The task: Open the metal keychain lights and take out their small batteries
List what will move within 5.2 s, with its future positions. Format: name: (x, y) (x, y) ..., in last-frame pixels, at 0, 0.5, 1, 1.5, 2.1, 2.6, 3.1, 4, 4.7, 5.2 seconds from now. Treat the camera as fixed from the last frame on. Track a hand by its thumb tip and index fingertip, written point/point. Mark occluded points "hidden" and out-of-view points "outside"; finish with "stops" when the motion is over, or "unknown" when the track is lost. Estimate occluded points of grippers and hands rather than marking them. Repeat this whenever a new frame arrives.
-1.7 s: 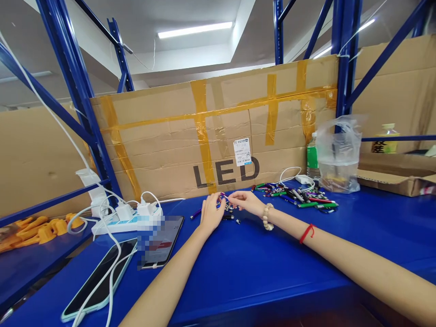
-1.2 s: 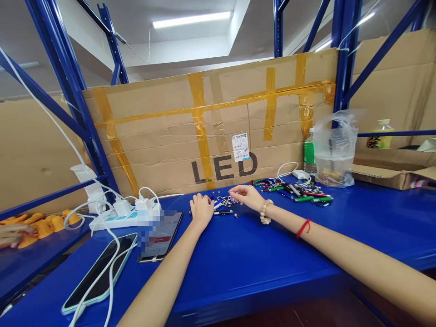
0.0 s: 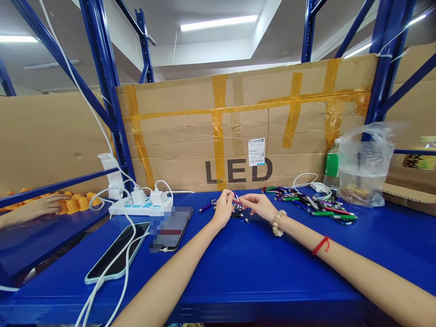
left hand: (234, 192)/(235, 198) (237, 194)/(237, 197) (243, 199)/(244, 200) (244, 203)/(243, 201) (241, 201)/(241, 198) (234, 195)/(236, 193) (240, 196)/(239, 197) (234, 195)/(238, 193) (237, 198)/(241, 194) (240, 196)/(240, 193)

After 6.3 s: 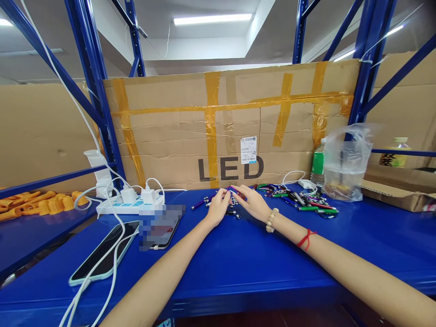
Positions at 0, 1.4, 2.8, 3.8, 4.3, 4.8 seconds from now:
right hand: (234, 194)/(230, 188) (232, 197)/(233, 203) (235, 193)/(234, 201) (232, 201)/(227, 192) (232, 202)/(227, 194) (232, 203)/(227, 198)

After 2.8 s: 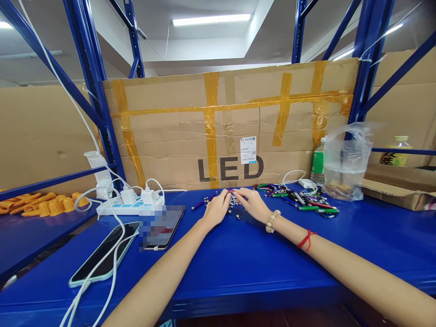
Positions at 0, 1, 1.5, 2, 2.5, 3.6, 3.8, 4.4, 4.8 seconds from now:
right hand: (235, 193)/(234, 202) (232, 202)/(227, 192) (232, 202)/(226, 194) (231, 203)/(226, 198) (232, 202)/(226, 191) (233, 199)/(230, 197) (233, 199)/(230, 197) (236, 192)/(232, 190) (236, 193)/(231, 189)

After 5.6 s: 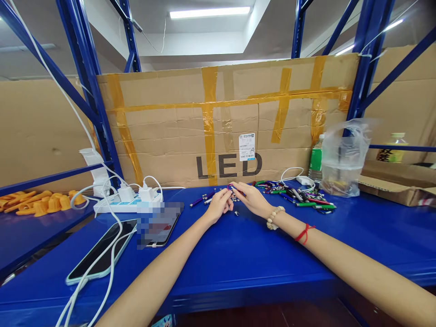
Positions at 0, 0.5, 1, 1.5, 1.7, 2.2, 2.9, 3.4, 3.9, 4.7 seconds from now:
purple metal keychain light: (231, 187) (231, 187) (232, 188) (233, 196) (233, 197) (238, 199) stops
left hand: (233, 189)/(233, 197) (231, 189)/(231, 197) (228, 188)/(228, 196) (229, 187)/(228, 195) (230, 189)/(230, 196) (236, 199)/(236, 204) (237, 200)/(234, 207) stops
right hand: (234, 190)/(228, 186) (234, 190)/(228, 185) (233, 193)/(229, 189) (233, 195)/(233, 200) (233, 198)/(234, 203) (234, 201)/(236, 206) (237, 203)/(233, 204) (237, 202)/(232, 203) (236, 201)/(229, 200) (237, 203)/(232, 205)

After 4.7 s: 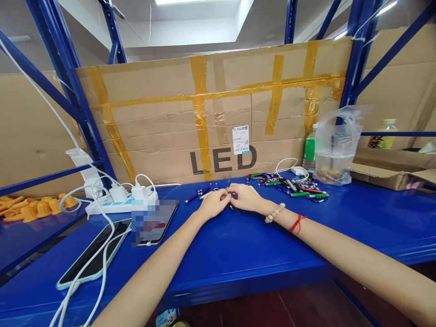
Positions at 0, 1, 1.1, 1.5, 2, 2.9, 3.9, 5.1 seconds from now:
right hand: (232, 197)/(227, 199) (231, 196)/(227, 197) (231, 195)/(225, 193) (231, 189)/(224, 187) (230, 189)/(224, 188) stops

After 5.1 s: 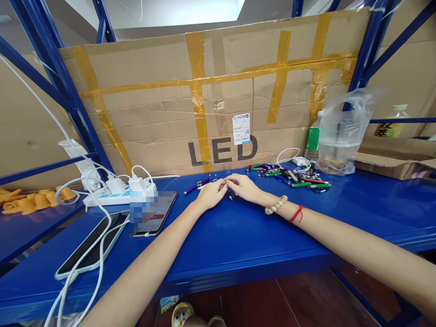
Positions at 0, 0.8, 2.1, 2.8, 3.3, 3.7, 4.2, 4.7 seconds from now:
left hand: (228, 185)/(227, 190) (228, 192)/(226, 196) (228, 192)/(225, 196) (229, 191)/(226, 195) (228, 184)/(228, 187) (228, 183)/(228, 189) (229, 183)/(227, 190) (221, 178)/(222, 183)
right hand: (227, 181)/(222, 182) (227, 186)/(224, 192) (227, 186)/(227, 193) (228, 186)/(228, 194) (226, 180)/(223, 184) (225, 180)/(222, 181) (225, 179)/(223, 181) (229, 181)/(227, 181)

